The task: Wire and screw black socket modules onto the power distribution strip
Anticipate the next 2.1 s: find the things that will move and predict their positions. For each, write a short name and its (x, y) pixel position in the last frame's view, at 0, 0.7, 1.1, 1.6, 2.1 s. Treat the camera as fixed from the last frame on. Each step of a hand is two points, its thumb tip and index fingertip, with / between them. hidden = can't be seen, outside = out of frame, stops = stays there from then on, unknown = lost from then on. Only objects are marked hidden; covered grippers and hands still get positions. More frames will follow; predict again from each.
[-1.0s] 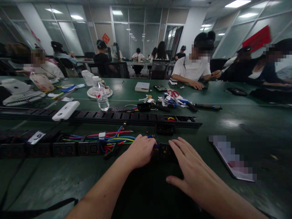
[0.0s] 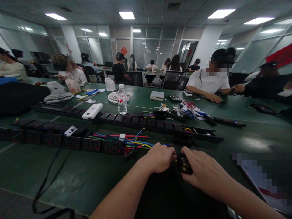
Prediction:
right hand: (186, 170)/(182, 158) (190, 175)/(180, 155) (185, 175)/(179, 158) (191, 175)/(181, 158) (187, 178)/(183, 163)

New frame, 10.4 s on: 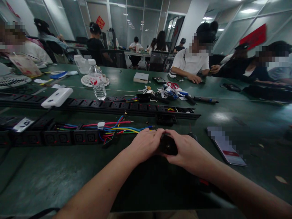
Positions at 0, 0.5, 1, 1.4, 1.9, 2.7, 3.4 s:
black socket module: (168, 144) (173, 147) (171, 147) (173, 149) (171, 150) (166, 147) (169, 148)
left hand: (164, 152)/(165, 134) (161, 147)/(162, 142) (161, 141)/(159, 141) (161, 144)/(158, 143) (161, 141)/(158, 143) (156, 149)/(164, 139) (157, 143)/(158, 144)
right hand: (164, 154)/(161, 135) (172, 155)/(167, 140) (170, 153)/(169, 141) (171, 156)/(171, 143) (170, 158)/(169, 145) (168, 155)/(164, 139) (166, 155)/(162, 139)

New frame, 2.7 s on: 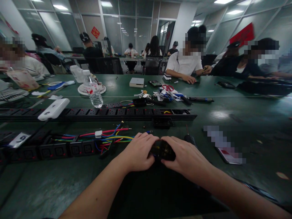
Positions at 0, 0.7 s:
left hand: (153, 154)/(160, 143) (154, 148)/(156, 148)

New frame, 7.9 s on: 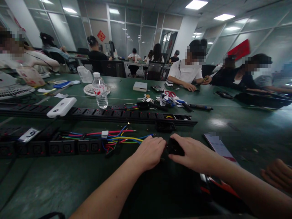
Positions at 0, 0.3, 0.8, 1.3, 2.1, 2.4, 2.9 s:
black socket module: (175, 147) (177, 147) (176, 146) (186, 147) (173, 151) (174, 153) (174, 153)
left hand: (163, 149)/(163, 150) (164, 148)/(164, 150) (165, 147)/(162, 150) (165, 147)/(163, 150) (165, 141)/(163, 144) (166, 144)/(164, 145) (160, 148)/(157, 147)
right hand: (171, 156)/(171, 143) (176, 157)/(174, 147) (173, 155)/(171, 142) (182, 157)/(179, 142) (170, 163)/(165, 133) (169, 143)/(167, 144) (168, 164)/(167, 163)

